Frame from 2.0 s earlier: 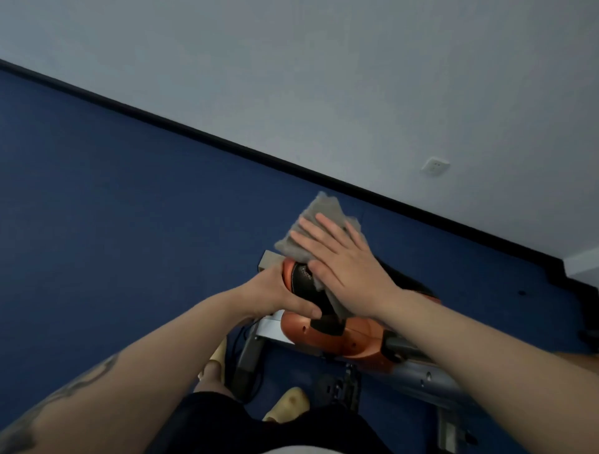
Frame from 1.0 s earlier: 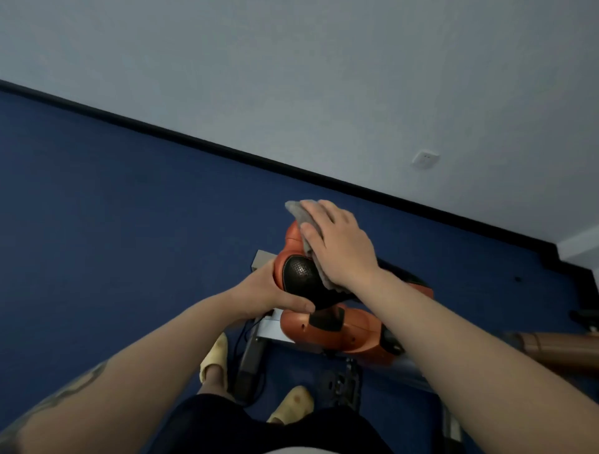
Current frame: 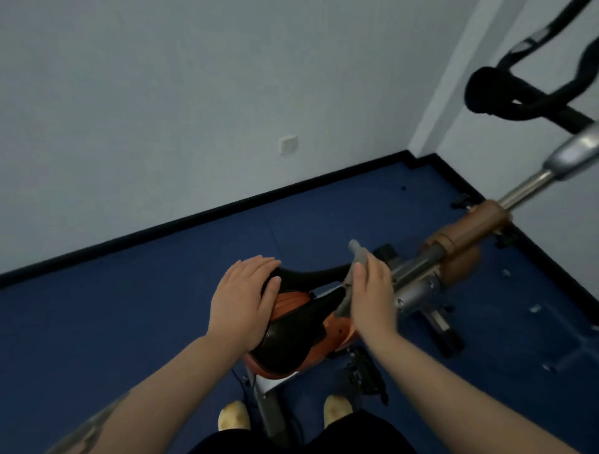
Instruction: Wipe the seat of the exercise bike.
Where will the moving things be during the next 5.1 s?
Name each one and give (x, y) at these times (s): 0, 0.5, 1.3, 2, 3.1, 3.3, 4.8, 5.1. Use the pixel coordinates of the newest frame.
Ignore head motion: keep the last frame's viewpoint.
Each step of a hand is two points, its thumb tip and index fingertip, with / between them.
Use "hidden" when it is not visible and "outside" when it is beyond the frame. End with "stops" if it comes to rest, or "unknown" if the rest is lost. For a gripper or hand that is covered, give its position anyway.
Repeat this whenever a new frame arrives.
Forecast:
gray cleaning cloth: (352, 276) (327, 299) (295, 317) (328, 292) (333, 290) (304, 305) (322, 294) (343, 285)
right hand: (360, 265)/(357, 254) (300, 299)/(348, 291) (277, 321)/(305, 296) (312, 291)/(361, 282) (323, 286)/(368, 290) (287, 302)/(339, 294) (307, 293)/(354, 293) (331, 285)/(370, 293)

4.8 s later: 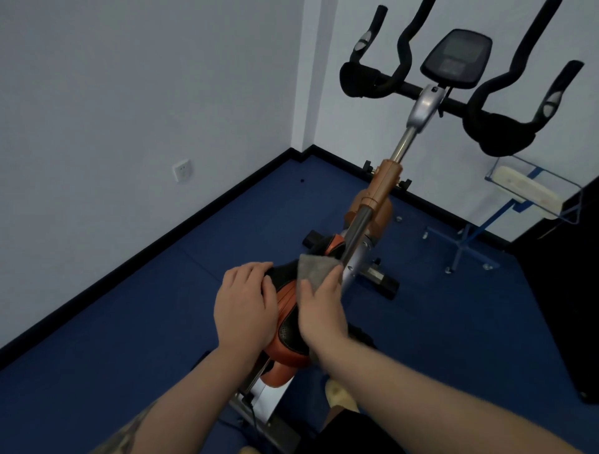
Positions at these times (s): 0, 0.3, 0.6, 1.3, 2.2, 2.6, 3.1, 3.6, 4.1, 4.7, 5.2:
gray cleaning cloth: (316, 273) (326, 260) (322, 267) (311, 280) (325, 262) (327, 259) (333, 248) (283, 272) (290, 272) (297, 269) (249, 311)
left hand: (264, 279)/(268, 267) (265, 279)/(268, 267) (265, 280)/(269, 267) (264, 277)/(269, 267) (263, 280)/(268, 268) (263, 281)/(268, 268) (263, 279)/(268, 267) (262, 280)/(252, 265) (253, 286)/(226, 277) (263, 299)/(226, 296) (321, 312)/(272, 330)
right hand: (305, 278)/(340, 261) (319, 263)/(348, 257) (312, 272)/(343, 262) (300, 285)/(336, 263) (317, 266)/(343, 263) (318, 263)/(345, 262) (324, 250)/(350, 246) (287, 264)/(275, 262) (295, 265)/(279, 262) (304, 259)/(284, 261) (262, 311)/(227, 319)

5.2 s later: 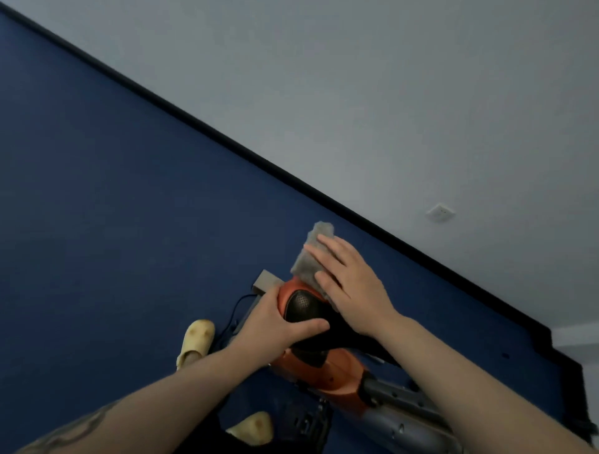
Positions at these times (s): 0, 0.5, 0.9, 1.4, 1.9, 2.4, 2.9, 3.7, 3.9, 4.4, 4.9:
gray cleaning cloth: (316, 257) (312, 268) (317, 281) (295, 260) (273, 296) (283, 281) (295, 291) (297, 287) (280, 281) (258, 245) (342, 310)
left hand: (329, 330)/(304, 289) (320, 351)/(310, 318) (283, 339)/(295, 304) (244, 266)/(254, 264) (246, 265)/(264, 267) (252, 293)/(272, 278) (255, 292)/(277, 280) (251, 289)/(276, 281) (248, 274)/(271, 269) (300, 219)/(310, 222) (358, 275)/(373, 285)
right hand: (318, 268)/(307, 242) (301, 287)/(287, 273) (309, 303)/(300, 276) (278, 267)/(291, 253) (270, 294)/(285, 299) (280, 283)/(302, 275) (295, 286)/(315, 282) (294, 279)/(299, 275) (282, 273)/(287, 272) (294, 244)/(272, 245) (340, 287)/(377, 303)

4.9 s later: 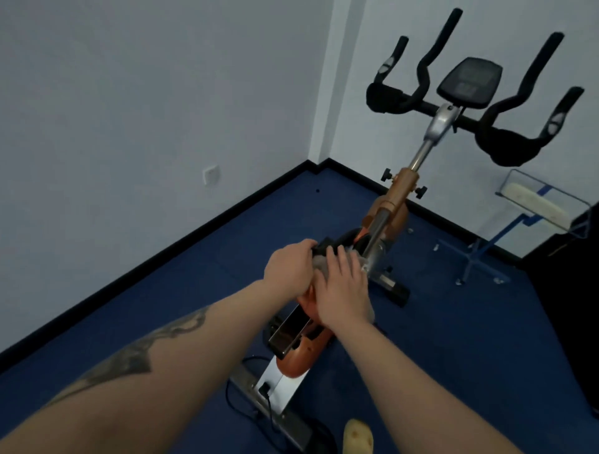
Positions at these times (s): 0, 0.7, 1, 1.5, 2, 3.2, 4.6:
gray cleaning cloth: (335, 271) (348, 272) (341, 269) (335, 237) (323, 250) (289, 279) (295, 272)
left hand: (310, 250)/(316, 243) (305, 241)/(308, 252) (306, 241)/(310, 250) (297, 242)/(303, 250) (280, 253)/(276, 257) (353, 287)/(281, 287) (356, 289)/(266, 280)
right hand: (319, 267)/(333, 244) (346, 262)/(366, 269) (334, 266)/(362, 262) (334, 233)/(330, 230) (309, 241)/(299, 250) (298, 282)/(275, 287) (292, 271)/(270, 273)

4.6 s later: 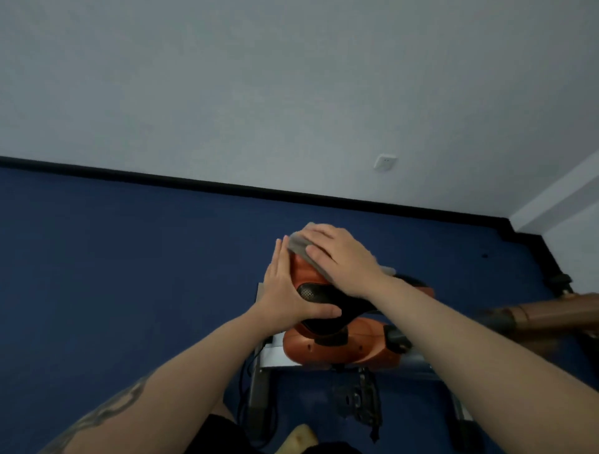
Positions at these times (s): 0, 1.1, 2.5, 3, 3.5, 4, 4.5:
gray cleaning cloth: (314, 251) (378, 269) (348, 285) (371, 284) (373, 287) (415, 273) (362, 264)
left hand: (340, 313)/(287, 233) (362, 237)/(359, 252) (351, 233)/(349, 253) (352, 234)/(346, 253) (351, 235)/(348, 253) (346, 234)/(347, 247) (331, 238)/(335, 231)
right hand: (308, 244)/(297, 233) (377, 267)/(384, 259) (332, 273)/(377, 293) (364, 278)/(404, 294) (360, 281)/(396, 299) (418, 270)/(421, 270) (361, 250)/(360, 253)

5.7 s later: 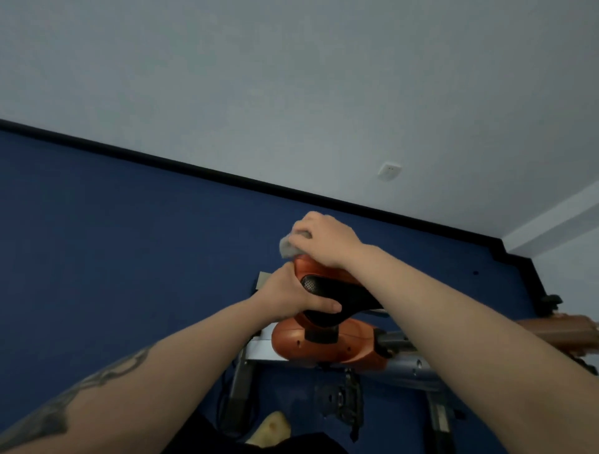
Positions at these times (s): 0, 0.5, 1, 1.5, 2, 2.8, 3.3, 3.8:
gray cleaning cloth: (298, 245) (299, 249) (358, 257) (362, 261) (358, 258) (324, 242) (351, 254) (406, 274)
left hand: (337, 309)/(326, 271) (339, 306)/(325, 273) (337, 310)/(325, 272) (337, 310)/(324, 273) (337, 310)/(325, 275) (336, 312)/(303, 235) (315, 277)/(321, 227) (358, 249)/(366, 252)
right hand: (287, 236)/(290, 243) (293, 248)/(287, 247) (363, 247)/(358, 245) (366, 249)/(361, 251) (357, 255)/(350, 240) (304, 241)/(301, 225) (341, 253)/(343, 237) (416, 270)/(426, 272)

